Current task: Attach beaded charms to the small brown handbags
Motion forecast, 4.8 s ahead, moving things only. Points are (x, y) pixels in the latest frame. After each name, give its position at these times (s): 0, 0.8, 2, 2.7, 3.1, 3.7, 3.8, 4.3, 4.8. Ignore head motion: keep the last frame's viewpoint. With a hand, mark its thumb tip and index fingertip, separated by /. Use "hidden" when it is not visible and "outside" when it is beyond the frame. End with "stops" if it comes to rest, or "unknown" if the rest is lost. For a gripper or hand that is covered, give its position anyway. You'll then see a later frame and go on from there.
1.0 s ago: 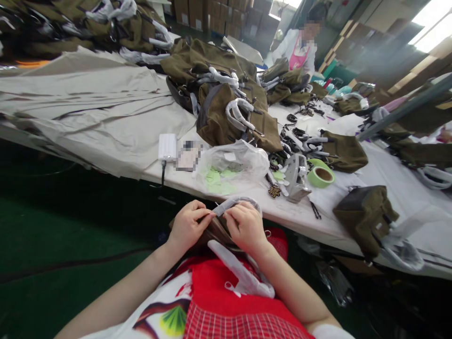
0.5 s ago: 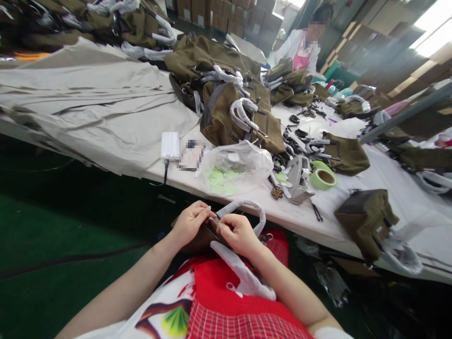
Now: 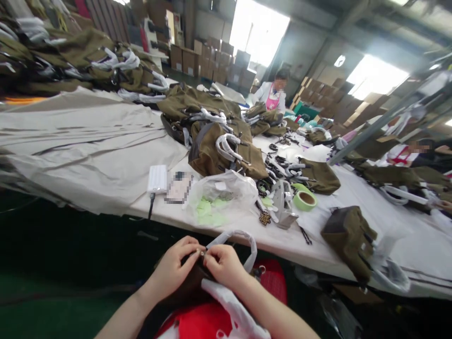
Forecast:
small brown handbag with white-wrapped handles: (194, 282) (197, 271) (221, 261) (210, 269) (207, 268) (212, 265) (211, 265) (211, 268) (207, 262)
coiled black shoulder strap: (263, 186) (263, 186) (272, 191) (226, 205) (223, 210) (224, 215) (224, 216) (221, 219) (221, 219)
left hand: (199, 251)/(205, 254) (194, 241)/(192, 238) (270, 195)/(269, 191) (210, 211)/(218, 211) (218, 214)/(223, 213) (225, 225)/(228, 223) (224, 226)/(227, 224) (227, 237)/(225, 243) (213, 226)/(211, 232)
right hand: (208, 258)/(206, 268) (206, 251)/(199, 258) (235, 249)/(230, 256) (232, 253)/(226, 258) (231, 252)/(225, 257) (235, 246)/(229, 249) (235, 245)/(229, 248) (229, 245)/(225, 246) (226, 245)/(227, 244)

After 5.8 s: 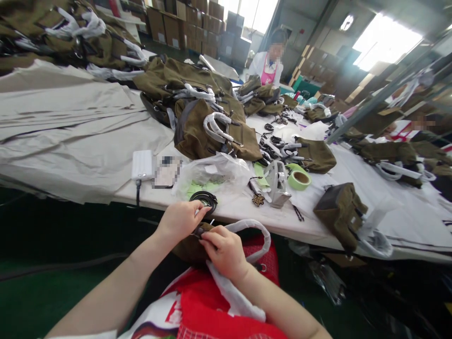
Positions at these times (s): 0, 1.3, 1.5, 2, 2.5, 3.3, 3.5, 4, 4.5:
small brown handbag with white-wrapped handles: (194, 247) (206, 257) (204, 261) (202, 249) (201, 248) (200, 249) (201, 248) (204, 248) (201, 251)
left hand: (209, 207)/(201, 214) (212, 221)/(214, 215) (212, 227)/(213, 225) (214, 215)/(215, 214) (215, 214)/(214, 211) (216, 214)/(214, 218) (212, 210)/(213, 214) (216, 217)/(214, 221) (215, 220)/(215, 223)
right hand: (203, 241)/(198, 237) (221, 228)/(216, 236) (219, 228)/(215, 235) (224, 224)/(220, 233) (222, 223)/(219, 232) (216, 223)/(215, 226) (222, 221)/(223, 222) (229, 230)/(226, 231) (219, 245)/(216, 245)

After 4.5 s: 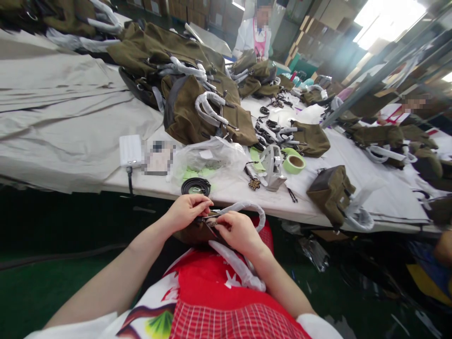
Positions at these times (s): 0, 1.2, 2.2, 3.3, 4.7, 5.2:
coiled black shoulder strap: (196, 187) (196, 187) (196, 187) (229, 193) hidden hidden
left hand: (213, 204)/(213, 207) (211, 211)/(211, 219) (209, 211)/(209, 221) (206, 215)/(204, 219) unknown
right hand: (218, 227)/(214, 227) (218, 205)/(217, 211) (211, 206)/(212, 212) (227, 216)/(223, 208) unknown

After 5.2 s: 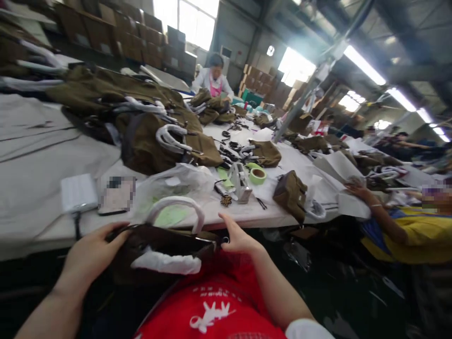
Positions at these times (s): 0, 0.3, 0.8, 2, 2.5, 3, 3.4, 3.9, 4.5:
small brown handbag with white-wrapped handles: hidden (162, 256) (169, 259) (174, 253) (171, 255) (174, 255) (162, 253) stops
beaded charm with cord: (225, 200) (225, 200) (225, 200) (224, 199) (223, 202) (230, 188) (208, 244) (197, 249) (196, 250)
right hand: (223, 246)/(217, 216) (204, 266)/(199, 231) (203, 233)/(206, 232) (225, 197)/(227, 192) (226, 197)/(226, 198) (235, 182)/(232, 180) (211, 227)/(209, 228) (211, 225)/(206, 230) (204, 238)/(200, 237)

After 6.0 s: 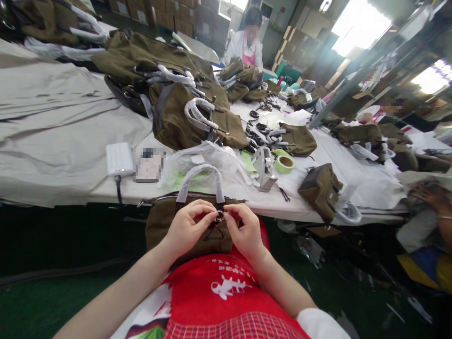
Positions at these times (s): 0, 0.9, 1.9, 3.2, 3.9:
beaded charm with cord: (218, 224) (219, 223) (236, 229) hidden hidden
left hand: (217, 214)/(217, 218) (217, 208)/(220, 205) (220, 204)/(220, 204) (219, 200)/(217, 200) (219, 196)/(210, 196)
right hand: (228, 215)/(224, 210) (225, 212)/(221, 212) (231, 213)/(230, 222) (219, 209)/(219, 212) (210, 214)/(211, 215)

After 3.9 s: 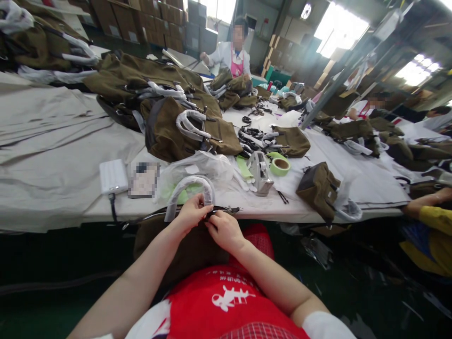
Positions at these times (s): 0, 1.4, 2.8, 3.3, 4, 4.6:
small brown handbag with white-wrapped handles: (185, 245) (180, 244) (188, 241) (187, 235) stops
left hand: (216, 205)/(206, 206) (206, 219)/(205, 217) (229, 217)/(228, 218) (256, 209)/(256, 196) (267, 232)/(267, 221) (219, 242)/(217, 256)
right hand: (208, 224)/(209, 225) (253, 209)/(254, 203) (276, 205)/(274, 204) (281, 207)/(278, 205) (293, 221)/(288, 221) (223, 248)/(220, 250)

